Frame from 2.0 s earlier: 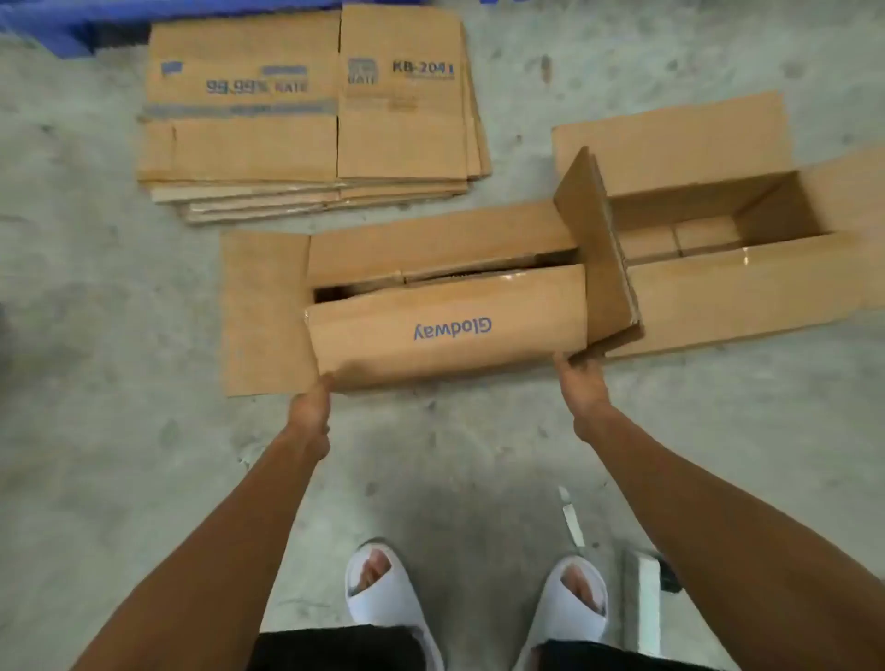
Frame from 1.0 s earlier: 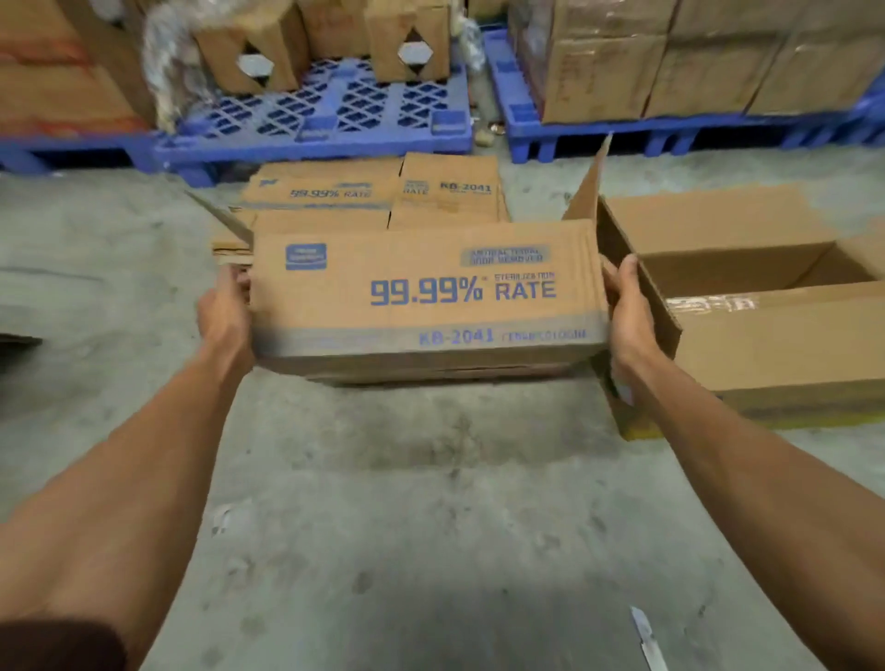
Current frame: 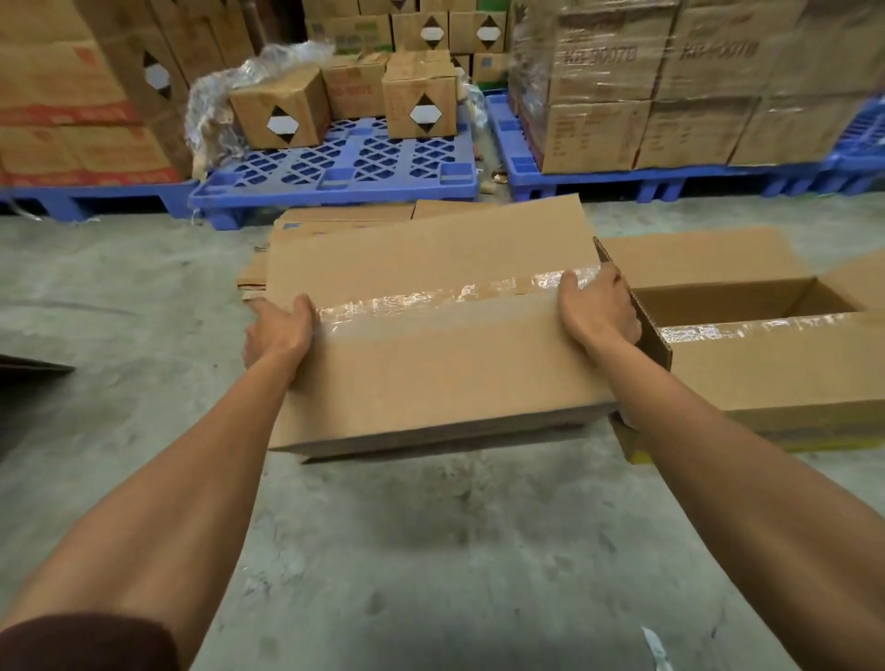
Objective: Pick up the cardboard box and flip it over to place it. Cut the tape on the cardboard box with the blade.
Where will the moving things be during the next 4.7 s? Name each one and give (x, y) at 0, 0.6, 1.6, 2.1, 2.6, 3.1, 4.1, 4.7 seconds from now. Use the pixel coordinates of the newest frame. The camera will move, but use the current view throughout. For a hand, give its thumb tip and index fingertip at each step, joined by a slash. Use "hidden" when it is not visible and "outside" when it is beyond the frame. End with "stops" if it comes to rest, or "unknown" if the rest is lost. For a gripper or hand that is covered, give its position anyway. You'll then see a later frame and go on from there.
cardboard box with grey stripe (KB-2041): (440, 329) (403, 426) (391, 422) (386, 423) (392, 434) (407, 423) stops
small blade with white handle: (658, 653) (658, 653) (649, 631) (628, 539) (448, 393) (280, 396) (239, 418) hidden
left hand: (299, 297)/(267, 309) (315, 388)/(294, 377) (537, 399)/(521, 373) (523, 394)/(515, 365) (339, 402)/(319, 380) (258, 416)/(265, 424) (233, 434)/(247, 458) (236, 431)/(249, 444)
right hand: (575, 270)/(606, 269) (497, 387)/(525, 364) (650, 641)/(673, 636) (627, 546)/(624, 539) (445, 376)/(442, 369) (295, 397)/(282, 396) (261, 406)/(247, 412) (316, 401)/(303, 406)

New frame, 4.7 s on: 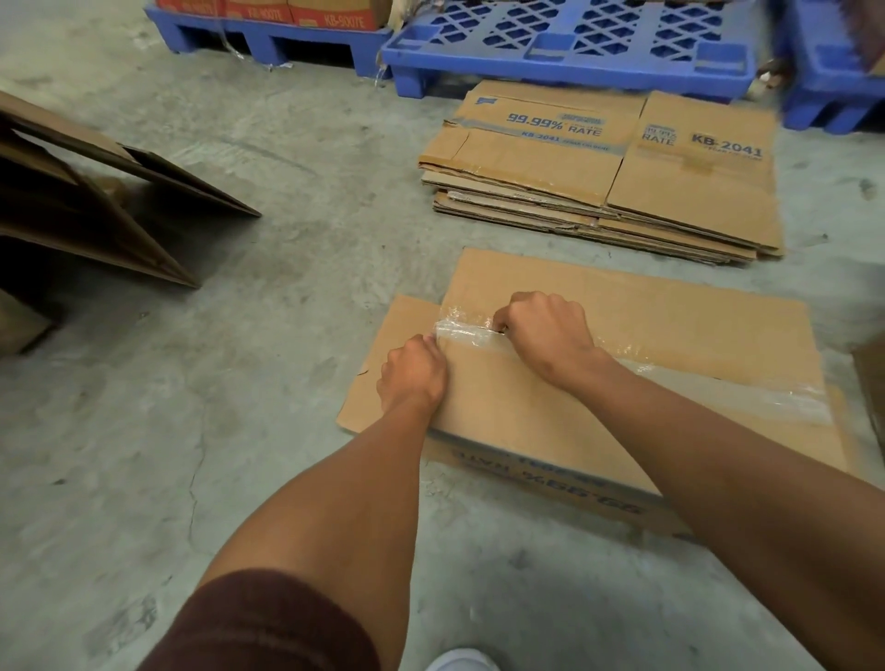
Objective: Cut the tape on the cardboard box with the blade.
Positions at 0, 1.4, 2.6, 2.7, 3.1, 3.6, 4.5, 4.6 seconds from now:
cardboard box with grey stripe (KB-2041): (622, 387) (601, 392) (617, 393) (623, 392) (550, 371) stops
left hand: (424, 332)/(427, 347) (428, 335)/(418, 350) (700, 380)/(695, 337) (708, 384)/(720, 349) (645, 389)/(669, 381) (644, 401)/(662, 383) (651, 404)/(663, 373) (650, 404)/(666, 372)
right hand: (519, 326)/(500, 327) (611, 332)/(592, 344) (870, 401)/(828, 391) (875, 401)/(835, 396) (766, 370)/(734, 372) (799, 373)/(759, 372) (780, 374)/(763, 355) (795, 370)/(773, 348)

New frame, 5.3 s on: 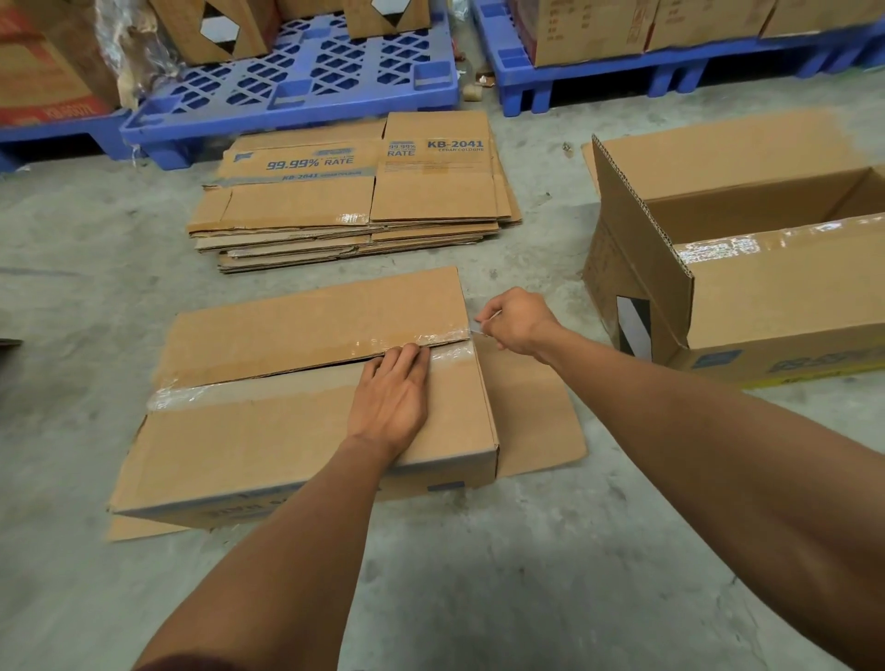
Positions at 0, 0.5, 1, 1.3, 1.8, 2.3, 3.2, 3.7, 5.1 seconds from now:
cardboard box with grey stripe (KB-2041): (312, 394) (312, 392) (308, 396) (306, 395) (298, 368) (292, 370) (298, 380) (305, 382) (303, 409)
small blade with white handle: (485, 321) (481, 322) (480, 344) (479, 342) (503, 330) (487, 303) (452, 238) (459, 259) hidden
left hand: (412, 384)/(417, 356) (457, 365)/(437, 346) (449, 389)/(437, 354) (448, 390)/(437, 354) (444, 308)/(425, 288) (369, 352)/(331, 324) (336, 219)/(323, 224) (249, 328)/(243, 334) (369, 364)/(343, 363)
right hand: (490, 323)/(480, 327) (494, 324)/(477, 320) (491, 341)/(478, 337) (492, 341)/(477, 337) (495, 326)/(490, 330) (445, 359)/(483, 356) (419, 231)/(420, 263) (443, 280)/(473, 260) (461, 332)/(457, 339)

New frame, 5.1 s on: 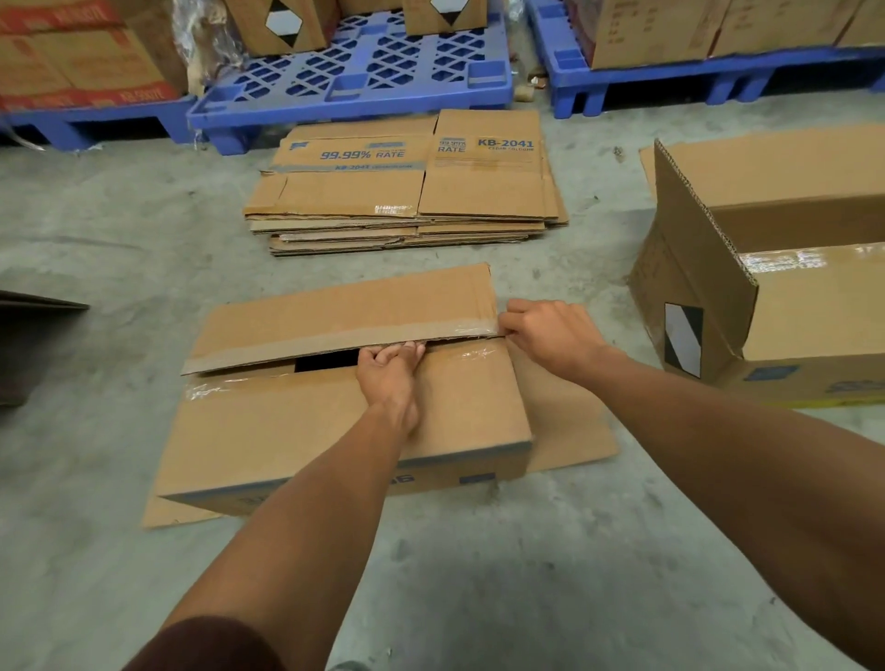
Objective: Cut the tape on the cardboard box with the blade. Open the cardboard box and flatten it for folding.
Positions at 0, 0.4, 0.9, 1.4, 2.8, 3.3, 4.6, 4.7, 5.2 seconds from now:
cardboard box with grey stripe (KB-2041): (353, 387) (351, 387) (351, 385) (350, 387) (331, 388) (334, 385) (359, 363) (359, 361) (363, 388)
small blade with white handle: hidden (543, 315) (514, 318) (511, 324) (498, 340) (503, 336) (582, 374) (614, 428) (624, 521)
left hand: (417, 350)/(394, 347) (425, 343)/(400, 349) (427, 338)/(394, 348) (491, 351)/(470, 333) (480, 377)/(459, 353) (475, 366)/(461, 338) (451, 413)/(423, 381) (451, 416)/(424, 384) (441, 453)/(437, 427)
right hand: (511, 325)/(506, 332) (542, 316)/(539, 314) (517, 323)/(509, 320) (519, 318)/(506, 320) (503, 334)/(491, 336) (506, 333)/(496, 334) (583, 379)/(578, 381) (607, 423)/(611, 431) (601, 431)/(606, 420)

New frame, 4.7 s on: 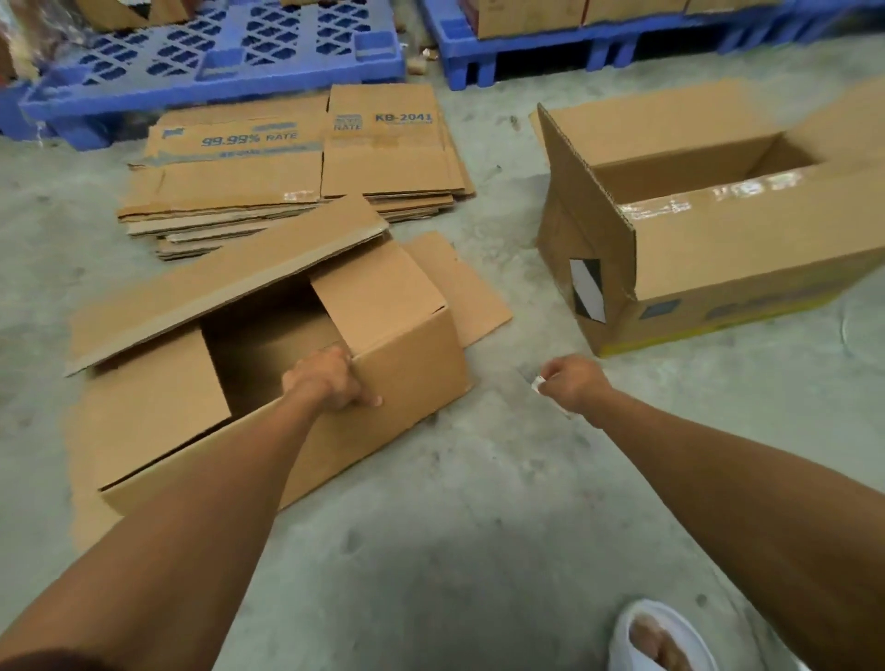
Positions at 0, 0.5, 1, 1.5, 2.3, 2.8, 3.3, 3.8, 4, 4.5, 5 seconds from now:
cardboard box with grey stripe (KB-2041): (277, 357) (282, 386) (269, 380) (300, 348) (308, 378) (310, 368) (278, 377) (348, 424) (323, 419) (319, 409) (295, 381)
small blade with white handle: (536, 382) (560, 456) stops
left hand: (383, 397)/(352, 370) (376, 436)/(370, 411) (358, 330)/(361, 319) (429, 370)/(418, 339) (365, 369)/(352, 386) (219, 397)/(217, 346) outside (134, 463)/(59, 442) (119, 403)/(57, 360) (118, 369)/(87, 354) (56, 351)/(49, 356)
right hand: (532, 378)/(537, 385) (527, 387)/(532, 376) (423, 324)/(422, 276) (458, 270)/(467, 313) (455, 317)/(454, 303) (289, 476)/(293, 438) (311, 470)/(293, 447) (256, 405)/(262, 377) (281, 314)/(258, 283) (302, 299)/(268, 267) (400, 220)/(404, 207)

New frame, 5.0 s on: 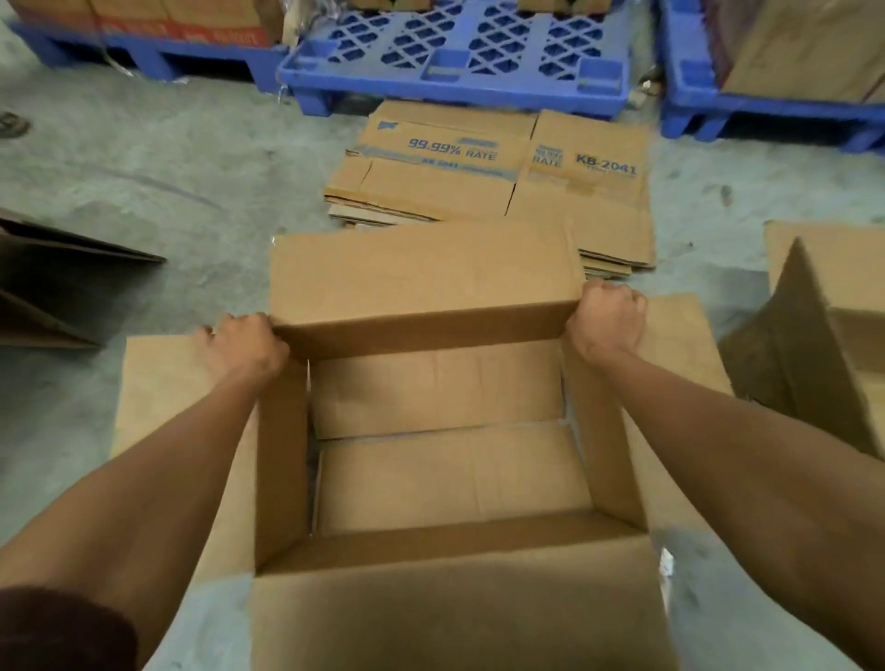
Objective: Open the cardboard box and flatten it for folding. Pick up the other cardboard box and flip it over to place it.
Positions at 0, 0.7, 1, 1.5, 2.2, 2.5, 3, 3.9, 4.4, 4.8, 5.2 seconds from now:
cardboard box with grey stripe (KB-2041): (442, 436) (432, 380) (445, 386) (428, 385) (372, 423) (393, 432) (379, 447) (379, 396) stops
cardboard box with yellow stripe (KB-2055): (823, 346) (823, 346) (823, 346) (823, 346) (823, 346) (823, 346) (823, 346) (823, 346) (876, 394) (749, 356) (678, 286)
left hand: (271, 339)/(263, 338) (207, 375)/(214, 369) (276, 404)/(281, 379) (315, 358)/(281, 325) (268, 439)/(266, 410) (383, 489)/(360, 452) (486, 498)/(466, 457) (568, 478)/(560, 427) (817, 443)/(795, 434) (680, 372)/(661, 379) (617, 239)/(601, 262)
right hand: (589, 313)/(596, 299) (673, 285)/(661, 271) (645, 340)/(638, 328) (629, 333)/(602, 310) (425, 419)/(419, 395) (427, 485)/(416, 452) (506, 472)/(553, 425) (639, 483)/(640, 465) outside outside outside

